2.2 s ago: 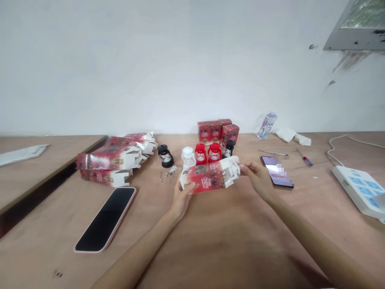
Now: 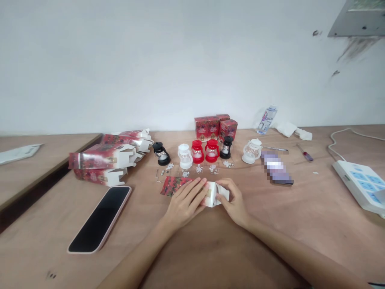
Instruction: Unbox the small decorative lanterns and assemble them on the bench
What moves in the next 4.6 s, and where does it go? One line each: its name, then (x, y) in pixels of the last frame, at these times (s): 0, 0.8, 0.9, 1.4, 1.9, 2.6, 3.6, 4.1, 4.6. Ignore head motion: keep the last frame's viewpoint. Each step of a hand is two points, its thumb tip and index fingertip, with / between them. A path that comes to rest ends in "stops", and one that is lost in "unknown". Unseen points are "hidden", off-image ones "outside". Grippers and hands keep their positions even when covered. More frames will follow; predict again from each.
red printed lantern box: (194, 191) (193, 186) (194, 186) (195, 186) (192, 183) (196, 190) (197, 197) (192, 194) (185, 185)
left hand: (205, 201)/(210, 186) (198, 198)/(208, 188) (198, 198)/(207, 188) (197, 196)/(207, 184) (197, 197)/(205, 187) (200, 199)/(206, 194) (193, 201)/(204, 185) (190, 196)/(197, 182) (176, 193)/(185, 178)
right hand: (218, 193)/(217, 185) (223, 191)/(218, 185) (223, 188)/(219, 184) (214, 195)/(215, 182) (213, 203)/(214, 184) (223, 200)/(214, 180) (223, 184)/(210, 188) (224, 182)/(212, 185) (223, 190)/(204, 197)

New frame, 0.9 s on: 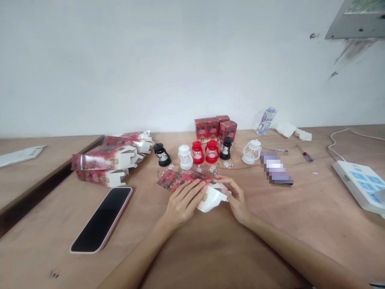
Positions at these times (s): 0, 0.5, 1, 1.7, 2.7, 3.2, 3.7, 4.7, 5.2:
red printed lantern box: (194, 187) (195, 187) (192, 184) (196, 191) (197, 198) (192, 194) (185, 185) (110, 141) (112, 142)
left hand: (199, 198)/(207, 189) (197, 196)/(206, 184) (197, 197)/(205, 188) (200, 200)/(206, 194) (193, 202)/(204, 186) (190, 196)/(197, 182) (177, 193)/(185, 179) (107, 129)/(112, 125) (196, 211)/(203, 202)
right hand: (222, 189)/(218, 185) (214, 195)/(215, 183) (213, 204)/(214, 184) (223, 201)/(213, 181) (223, 185)/(210, 188) (224, 183)/(212, 185) (223, 190)/(204, 198) (256, 152)/(253, 148) (255, 151)/(255, 145)

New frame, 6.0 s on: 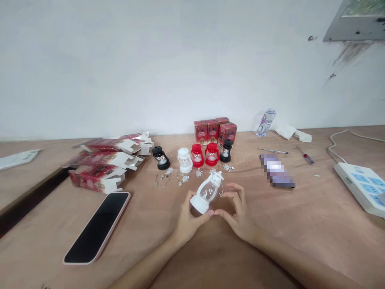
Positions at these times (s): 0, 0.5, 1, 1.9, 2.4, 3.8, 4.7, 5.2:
small white lantern: (207, 192) (211, 197) (212, 199) (213, 200) (196, 199) (203, 212) (201, 206) (201, 206)
thin wire lantern handle: (222, 188) (233, 188) (225, 201) (236, 192) (247, 168) (241, 163) stops
left hand: (212, 210)/(202, 202) (211, 211)/(203, 204) (211, 209)/(203, 204) (210, 208)/(203, 205) (203, 205)/(194, 195) (207, 213)/(209, 199) (207, 211)/(207, 193) (207, 210)/(207, 193)
right hand: (217, 209)/(222, 199) (234, 189)/(233, 197) (226, 203)/(226, 212) (233, 184)/(232, 193) (248, 166)/(244, 167) (216, 209)/(211, 210) (212, 210)/(209, 205) (212, 210)/(209, 205)

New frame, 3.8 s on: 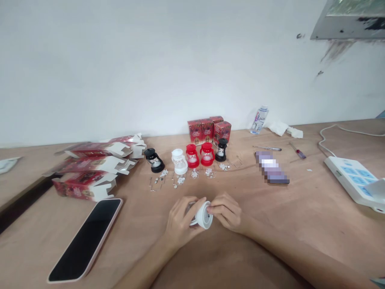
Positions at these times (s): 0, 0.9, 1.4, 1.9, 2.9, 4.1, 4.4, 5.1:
small white lantern: (200, 214) (197, 208) (197, 208) (197, 207) (196, 208) (197, 210) (197, 208) (196, 206)
left hand: (203, 215)/(205, 201) (204, 212)/(203, 194) (203, 212)/(203, 195) (202, 211)/(202, 193) (203, 211)/(200, 193) (206, 213)/(203, 196) (204, 210)/(202, 193) (201, 209)/(200, 192)
right hand: (213, 211)/(208, 212) (208, 212)/(205, 207) (209, 212)/(206, 207) (209, 212)/(207, 213) (209, 209)/(204, 204) (205, 214)/(207, 209) (206, 209)/(206, 209) (234, 165)/(234, 167)

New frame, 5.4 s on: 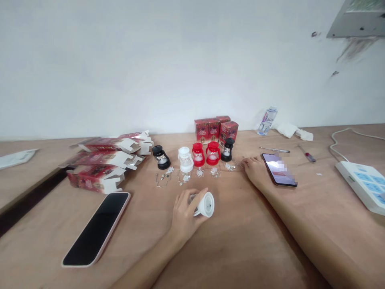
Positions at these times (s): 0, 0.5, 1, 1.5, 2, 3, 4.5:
small white lantern: (202, 204) (201, 203) (200, 202) (200, 204) (202, 207) (201, 203) (217, 190)
right hand: (245, 162)/(242, 163) (221, 203)/(213, 195) (214, 209)/(205, 203) (216, 209)/(206, 204) (214, 203)/(211, 206) (249, 158)/(250, 159) (226, 182)/(224, 184)

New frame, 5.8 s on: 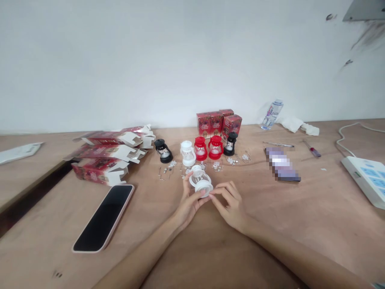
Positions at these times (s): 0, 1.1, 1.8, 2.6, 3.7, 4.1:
left hand: (204, 190)/(193, 173) (205, 188)/(195, 185) (203, 187)/(193, 184) (203, 186)/(193, 183) (199, 184)/(188, 176) (202, 185)/(190, 175)
right hand: (214, 196)/(211, 197) (213, 192)/(212, 197) (213, 192)/(210, 194) (213, 191)/(211, 193) (217, 189)/(213, 189) (211, 193)/(208, 192)

